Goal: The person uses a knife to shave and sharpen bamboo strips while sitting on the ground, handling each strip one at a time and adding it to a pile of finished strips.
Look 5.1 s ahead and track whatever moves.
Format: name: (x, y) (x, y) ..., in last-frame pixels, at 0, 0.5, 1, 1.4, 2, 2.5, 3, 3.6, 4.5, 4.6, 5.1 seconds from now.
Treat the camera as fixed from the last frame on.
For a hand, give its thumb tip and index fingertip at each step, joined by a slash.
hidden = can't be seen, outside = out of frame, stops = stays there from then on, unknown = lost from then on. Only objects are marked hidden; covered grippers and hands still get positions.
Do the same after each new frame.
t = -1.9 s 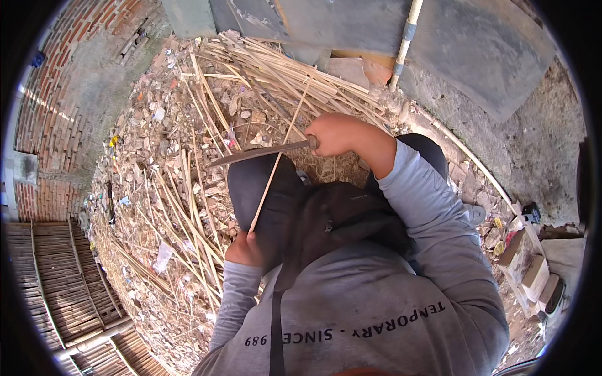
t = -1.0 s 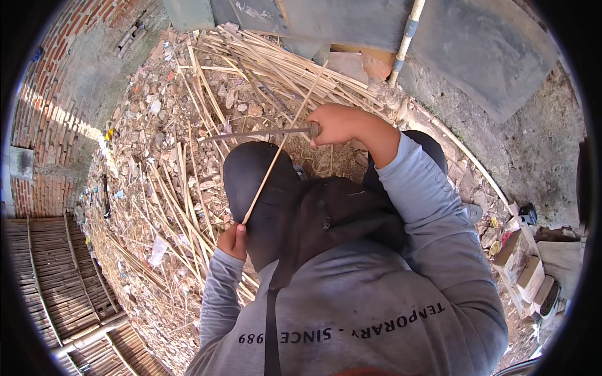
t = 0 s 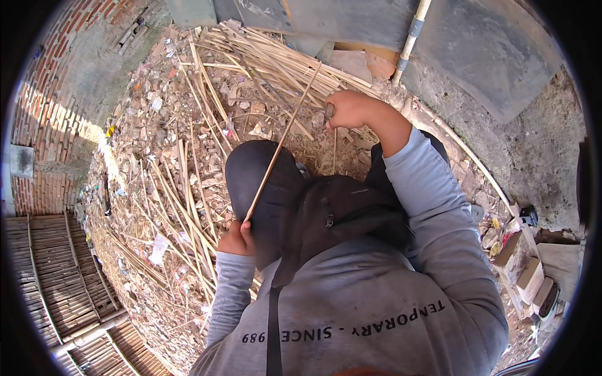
long knife: (287, 92) (283, 98) (283, 94) (283, 98) (273, 109) (269, 125) (269, 124) (272, 111) (268, 118) stops
right hand: (328, 130)/(330, 117) (325, 129)/(329, 117) (328, 129)/(328, 114) (327, 128)/(328, 113) (323, 133)/(324, 115) (323, 142)/(323, 126) (322, 139)/(323, 124) (326, 130)/(326, 115) (321, 137)/(322, 121) stops

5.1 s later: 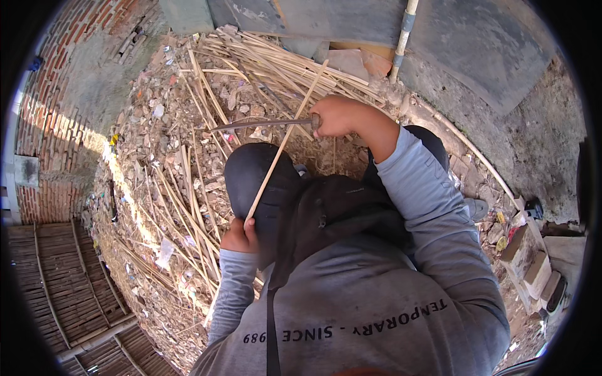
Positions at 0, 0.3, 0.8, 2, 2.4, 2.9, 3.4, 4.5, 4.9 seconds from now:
long knife: (265, 123) (270, 109) (264, 120) (287, 90) (266, 122) (266, 135) (264, 134) (273, 113) (276, 93)
right hand: (320, 136)/(318, 120) (318, 129)/(320, 115) (319, 133)/(320, 118) (322, 121)/(327, 111) (318, 135)/(320, 121) (318, 139)/(320, 127) (317, 140)/(319, 127) (326, 129)/(325, 118) (324, 119)/(325, 105)

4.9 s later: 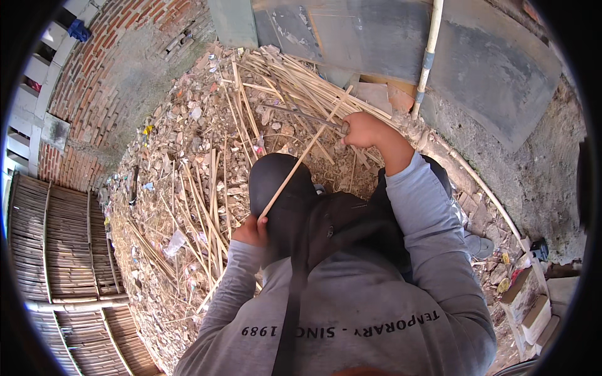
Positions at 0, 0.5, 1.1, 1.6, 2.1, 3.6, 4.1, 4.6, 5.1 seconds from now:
long knife: (304, 115) (287, 129) (315, 117) (309, 117) (316, 137) (327, 98) (324, 99) (328, 99) (324, 105)
thin bamboo strip: (307, 150) (295, 142) (322, 141) (317, 134) (328, 143) (318, 147) stops
left hand: (263, 218)/(256, 226) (259, 224)/(253, 234) (269, 212)/(268, 214) (271, 206)/(268, 213) (277, 210)/(272, 220) (266, 214)/(265, 218) stops
right hand: (343, 143)/(346, 131) (345, 145)/(341, 131) (359, 138)/(362, 129) (357, 138)/(356, 127) (367, 148)/(364, 138) (360, 134)/(361, 121) (363, 130)/(364, 123) (356, 134)/(362, 124) (357, 139)/(360, 131)

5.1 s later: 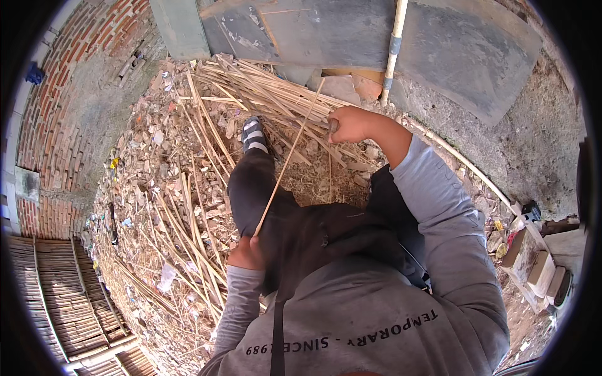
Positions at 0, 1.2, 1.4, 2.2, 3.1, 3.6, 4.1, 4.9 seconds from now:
long knife: (290, 112) (284, 132) (281, 123) (307, 95) (278, 158) (271, 159) (268, 168) (287, 93)
right hand: (332, 143)/(333, 133) (331, 148)/(332, 136) (333, 139)/(331, 129) (342, 124)/(345, 114) (329, 151)/(327, 136) (323, 160)/(321, 147) (327, 164)/(322, 153) (334, 125)/(336, 114)

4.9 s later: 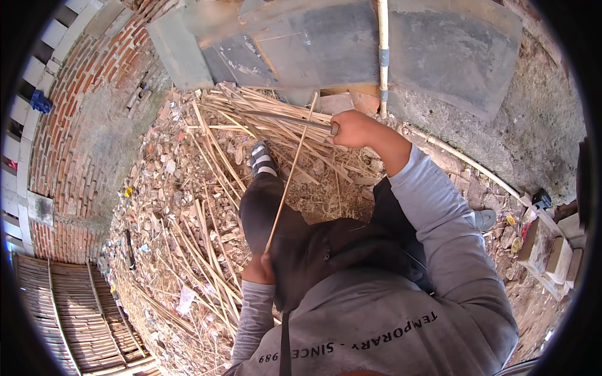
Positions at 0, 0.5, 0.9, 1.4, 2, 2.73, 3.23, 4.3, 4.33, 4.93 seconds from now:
long knife: (287, 118) (281, 127) (286, 130) (281, 144) (287, 136) (277, 172) (282, 167) (282, 151) (285, 144) (283, 152)
right hand: (333, 144)/(335, 133) (327, 153)/(327, 144) (333, 156)/(333, 147) (332, 162)/(329, 153) (333, 161)/(332, 149) (329, 175)/(328, 162) (331, 173)/(328, 159) (332, 165)/(329, 154) stops

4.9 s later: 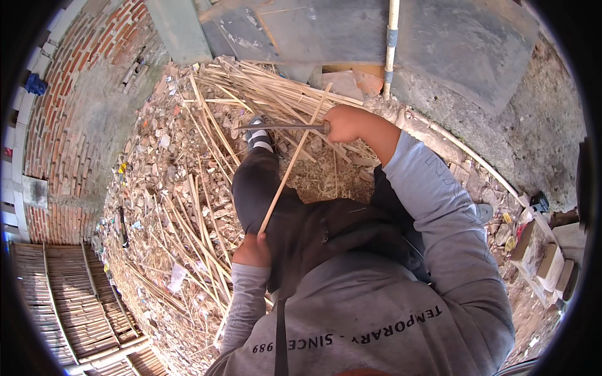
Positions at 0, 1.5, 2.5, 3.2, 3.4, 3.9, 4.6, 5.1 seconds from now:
long knife: (281, 126) (279, 128) (278, 127) (276, 152) (287, 110) (283, 114) (286, 106) (277, 121)

